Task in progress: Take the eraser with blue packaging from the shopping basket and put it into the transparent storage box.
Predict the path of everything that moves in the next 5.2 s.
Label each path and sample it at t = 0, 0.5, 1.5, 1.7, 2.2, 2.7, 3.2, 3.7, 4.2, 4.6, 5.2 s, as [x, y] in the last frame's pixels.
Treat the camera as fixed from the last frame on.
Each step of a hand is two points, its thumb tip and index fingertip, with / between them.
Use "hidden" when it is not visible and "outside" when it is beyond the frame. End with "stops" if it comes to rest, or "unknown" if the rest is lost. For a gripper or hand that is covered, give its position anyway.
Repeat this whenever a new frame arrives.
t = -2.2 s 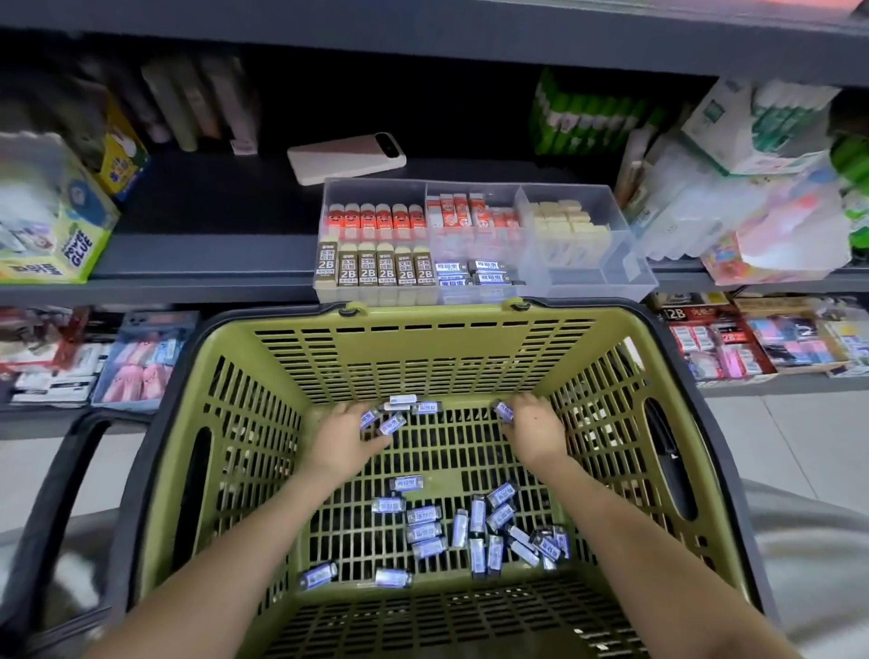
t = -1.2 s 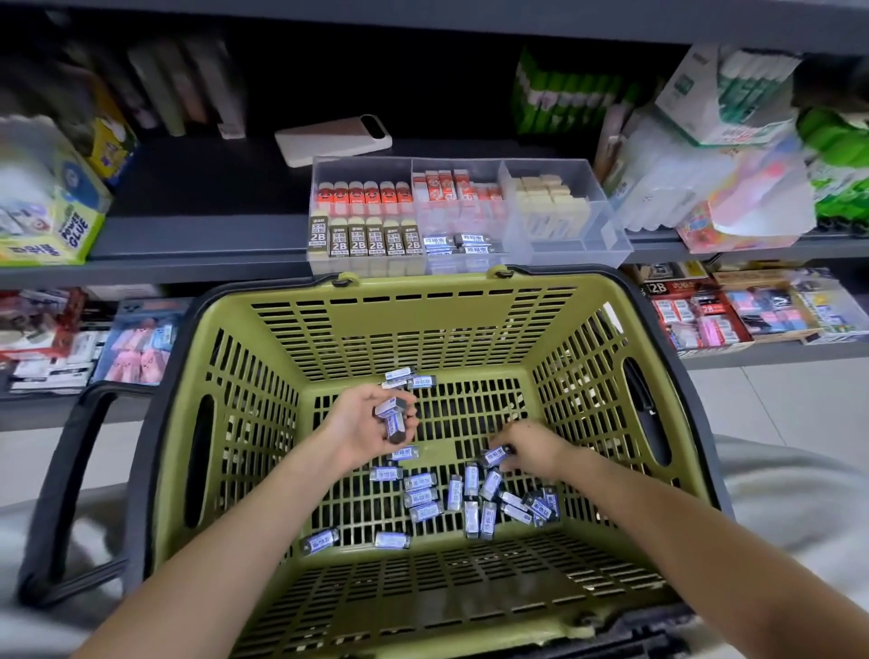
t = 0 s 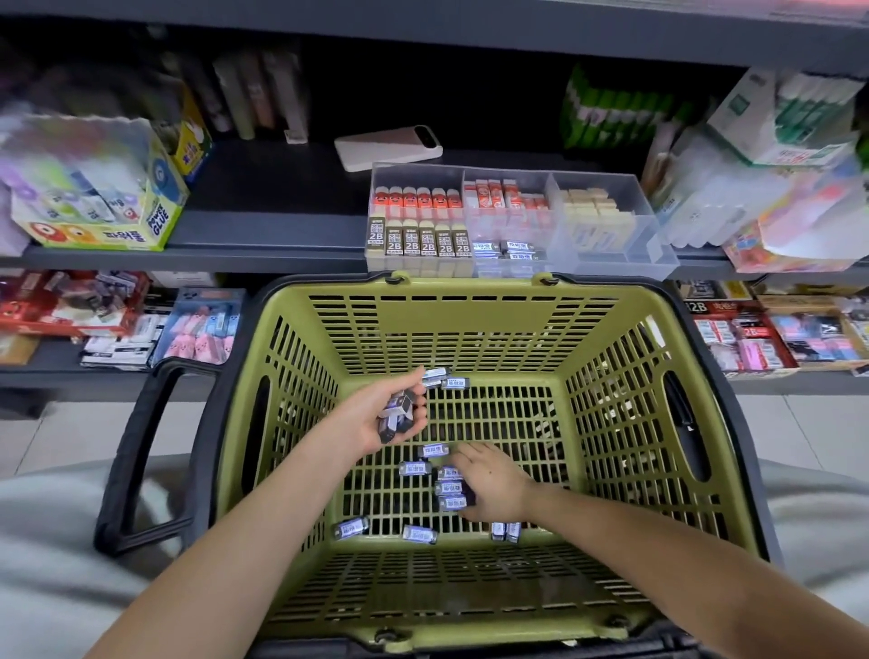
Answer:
blue-sleeved eraser: [449, 474] [481, 346] [498, 228] [485, 241] stops
blue-sleeved eraser: [449, 488] [471, 360] [436, 202] [423, 179] [421, 194] [433, 205] [543, 164] [510, 232] [508, 231] [491, 235] [484, 233]
blue-sleeved eraser: [455, 501] [467, 377] [431, 230] [417, 209] [418, 224] [432, 238] [431, 242] [419, 239] [417, 238] [419, 240] [426, 242]
blue-sleeved eraser: [402, 402] [402, 360] [402, 241] [390, 223] [394, 236] [398, 241] [404, 247] [394, 245] [392, 244] [395, 246] [402, 249]
blue-sleeved eraser: [398, 420] [397, 377] [393, 259] [382, 238] [386, 254] [396, 266] [394, 267] [384, 265] [381, 264] [384, 267] [392, 269]
blue-sleeved eraser: [387, 432] [423, 405] [382, 270] [371, 250] [375, 265] [386, 274] [385, 275] [374, 274] [373, 272] [375, 274] [383, 278]
left hand: [432, 377]/[427, 396] [474, 359]/[471, 364] [433, 203]/[442, 212] [419, 176]/[427, 187] [417, 193]/[430, 203] [440, 206]/[445, 213] [432, 212]/[445, 220] [418, 212]/[428, 220] [416, 209]/[425, 219] [417, 213]/[425, 222] [423, 211]/[431, 218]
right hand: [457, 509]/[444, 454] [456, 393]/[465, 343] [476, 230]/[496, 234] [467, 228]/[474, 234] [501, 230]/[482, 233] [442, 221]/[436, 211] [556, 135]/[532, 159] [507, 230]/[502, 220] [522, 242]/[513, 230] [508, 234]/[501, 225] [500, 217]/[492, 228]

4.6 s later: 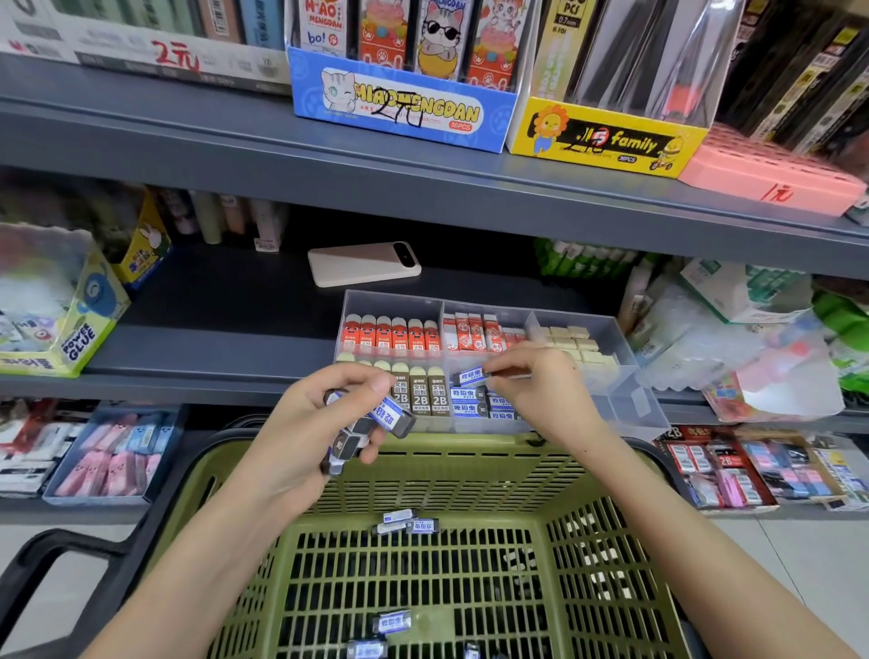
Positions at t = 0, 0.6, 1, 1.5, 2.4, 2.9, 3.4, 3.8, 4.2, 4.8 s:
blue-sleeved eraser: [391, 416] [400, 418] [413, 402] [506, 403] hidden hidden hidden hidden hidden hidden
blue-sleeved eraser: [361, 425] [370, 429] [385, 438] [377, 435] [379, 427] [398, 445] [520, 398] [507, 406] hidden hidden
blue-sleeved eraser: [346, 446] [356, 449] [370, 459] [366, 456] [372, 455] [383, 465] [394, 475] [391, 472] [404, 453] [519, 376]
blue-sleeved eraser: hidden hidden hidden [350, 411] hidden hidden [406, 446] [404, 443] [405, 421] [419, 447]
blue-sleeved eraser: [333, 463] [343, 468] [357, 480] [351, 475] [361, 478] [370, 485] [379, 492] [378, 490] [388, 471] [405, 487]
left hand: [391, 391]/[400, 391] [398, 389]/[407, 386] [406, 390]/[418, 401] [398, 389]/[414, 403] [378, 366]/[417, 404] [396, 382]/[438, 415] [394, 385]/[440, 419] [394, 384]/[436, 420] [383, 362]/[431, 393] [431, 463]/[451, 431]
right hand: [490, 378]/[482, 367] [481, 363]/[473, 373] [405, 418]/[395, 383] [498, 409]/[497, 390] [462, 402]/[457, 402] [390, 452]/[396, 442] [518, 403]/[517, 382] [495, 398]/[492, 391] [419, 445]/[424, 432] [530, 368]/[523, 364]

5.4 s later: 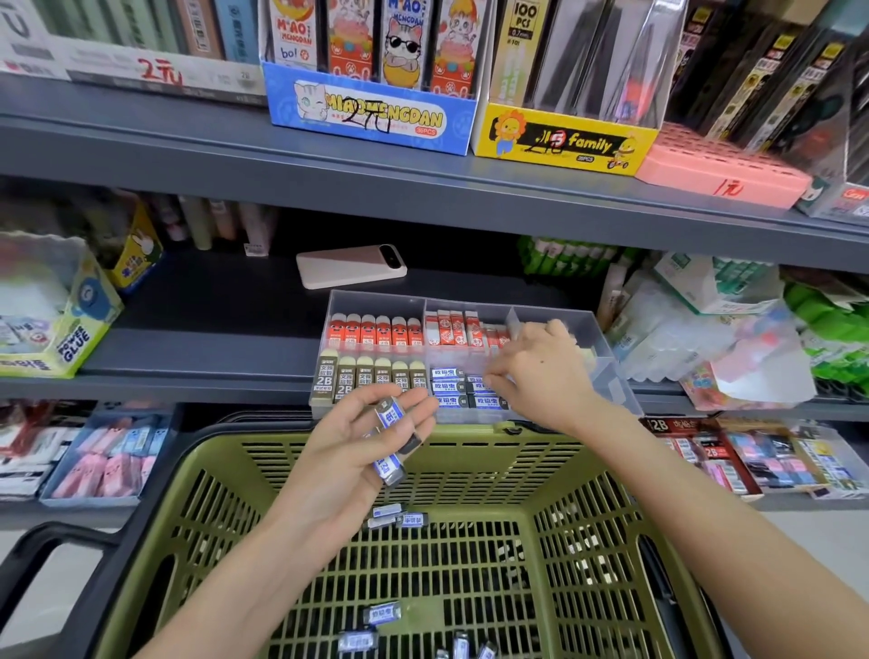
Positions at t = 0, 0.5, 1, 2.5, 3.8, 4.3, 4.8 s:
blue-sleeved eraser: [391, 414] [403, 414] [424, 404] [484, 373] stops
blue-sleeved eraser: [388, 469] [384, 457] [379, 478] [390, 439] [519, 399] hidden hidden
left hand: [411, 430]/[404, 393] [393, 402]/[404, 386] [410, 408]/[433, 432] [388, 424]/[396, 381] [396, 414]/[425, 416] [360, 508]/[374, 491] outside/[396, 587]
right hand: [481, 364]/[483, 371] [404, 432]/[401, 406] [411, 426]/[418, 418] [391, 444]/[397, 432] [506, 381]/[499, 382] outside/[439, 612] outside/[438, 634]

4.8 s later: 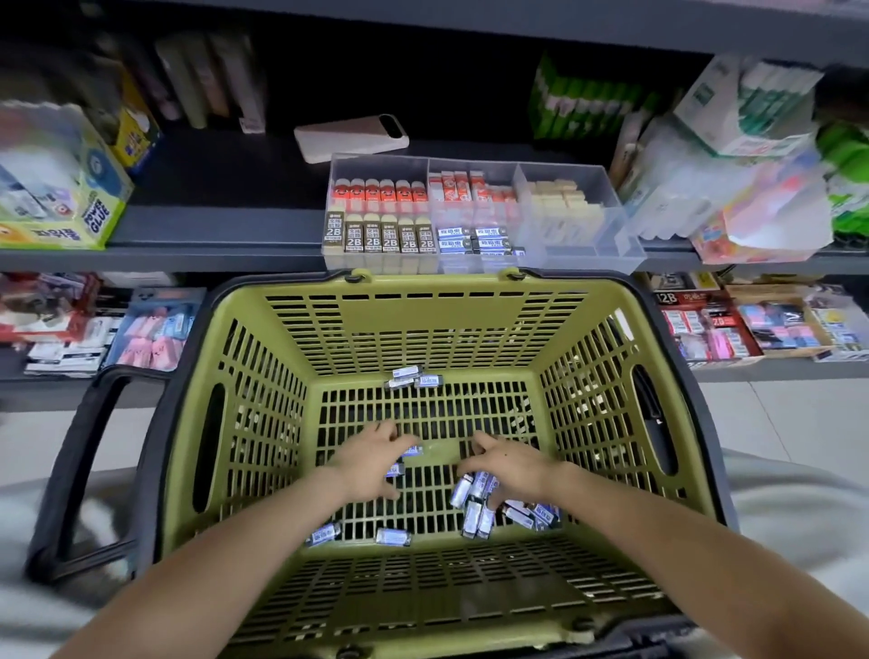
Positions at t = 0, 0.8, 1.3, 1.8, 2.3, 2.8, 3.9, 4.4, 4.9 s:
blue-sleeved eraser: [428, 380] [428, 380] [428, 380] [428, 380] [431, 388] [425, 393] [465, 348] [489, 216] [446, 239]
blue-sleeved eraser: [405, 371] [405, 371] [405, 371] [405, 371] [405, 371] [378, 390] [415, 354] [399, 256] [371, 197]
blue-sleeved eraser: [462, 490] [443, 486] [435, 484] [393, 423] [361, 417] hidden [397, 393] [376, 311] [360, 253]
blue-sleeved eraser: [409, 450] [417, 437] [393, 447] [380, 425] [367, 404] hidden hidden hidden hidden
blue-sleeved eraser: [392, 470] [400, 456] [385, 466] [377, 453] [358, 440] hidden [377, 405] [362, 330] [353, 277]
blue-sleeved eraser: [401, 382] [401, 382] [401, 382] [401, 382] [401, 382] [396, 406] [393, 430] stops
left hand: [399, 488]/[417, 433] [417, 429]/[428, 423] [416, 431]/[418, 428] [402, 406]/[404, 413] [370, 395]/[376, 402] [388, 395]/[381, 374] [428, 362]/[418, 356] [418, 269]/[414, 256] [382, 197]/[392, 198]
right hand: [489, 495]/[455, 466] [462, 465]/[456, 459] [431, 499]/[437, 474] [405, 410]/[405, 407] [426, 389]/[434, 384] [421, 397]/[425, 398] [463, 364]/[459, 340] [487, 215]/[493, 196] [456, 243]/[444, 238]

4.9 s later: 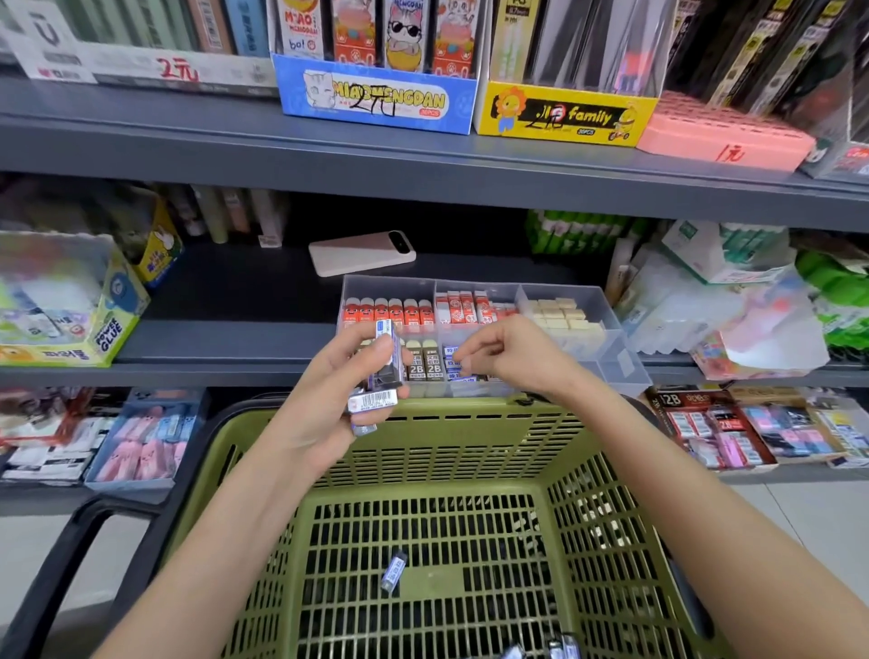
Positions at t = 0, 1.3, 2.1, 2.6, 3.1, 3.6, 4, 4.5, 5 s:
blue-sleeved eraser: [384, 340] [390, 350] [481, 309] [457, 355] hidden hidden hidden hidden hidden
blue-sleeved eraser: [372, 401] [369, 387] [385, 381] [384, 379] [419, 366] [471, 341] [457, 344] stops
blue-sleeved eraser: hidden hidden [377, 366] [373, 364] [394, 377] [388, 376] [396, 366] [420, 357] [507, 352]
blue-sleeved eraser: [364, 427] [358, 416] [371, 413] [370, 413] [381, 408] [359, 414] [360, 419] [377, 422] [407, 407]
left hand: [395, 342]/[404, 335] [396, 336]/[406, 346] [393, 324]/[408, 337] [384, 333]/[399, 344] [403, 346]/[423, 349] [399, 349]/[403, 356] [404, 338]/[422, 348] [416, 328]/[432, 353] [439, 359]/[444, 361]
right hand: [463, 364]/[452, 359] [454, 361]/[467, 366] [490, 311]/[488, 312] [463, 344]/[460, 348] [426, 368]/[423, 365] [479, 333]/[485, 339] [465, 329]/[481, 331] [438, 327]/[428, 335] [510, 347]/[514, 341]

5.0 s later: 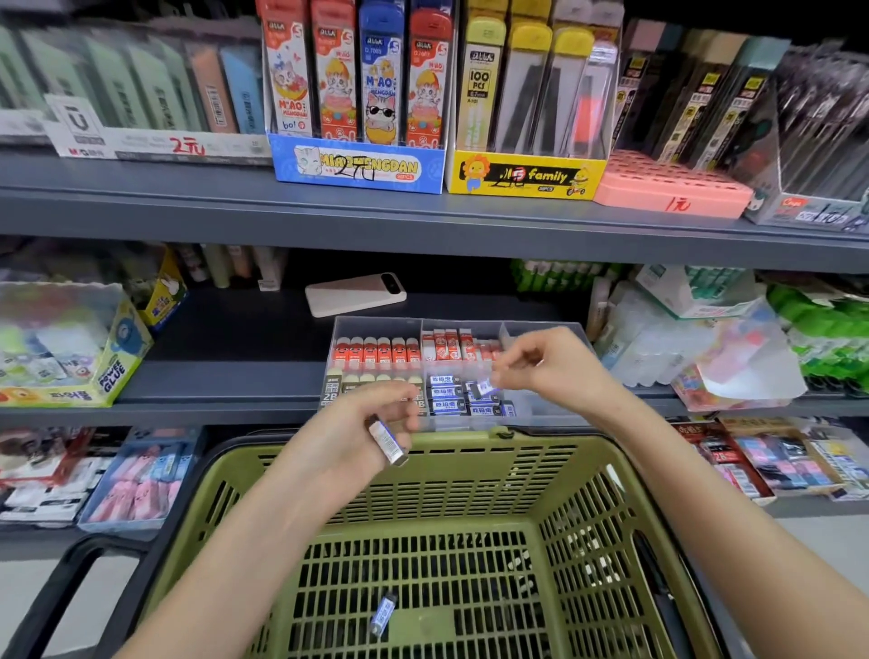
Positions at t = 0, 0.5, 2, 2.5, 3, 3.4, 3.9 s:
blue-sleeved eraser: [387, 442] [404, 421] [493, 401] hidden hidden hidden hidden
bunch of blue-sleeved erasers: hidden hidden hidden outside outside outside [409, 637]
left hand: [417, 395]/[423, 396] [412, 417]/[403, 398] [401, 432]/[397, 430] [360, 567]/[367, 544] [386, 605]/[399, 577] [415, 610]/[419, 610] [433, 599]/[448, 605]
right hand: [488, 382]/[490, 377] [480, 405]/[488, 412] [483, 389]/[483, 393] outside outside outside [458, 584]/[433, 563]

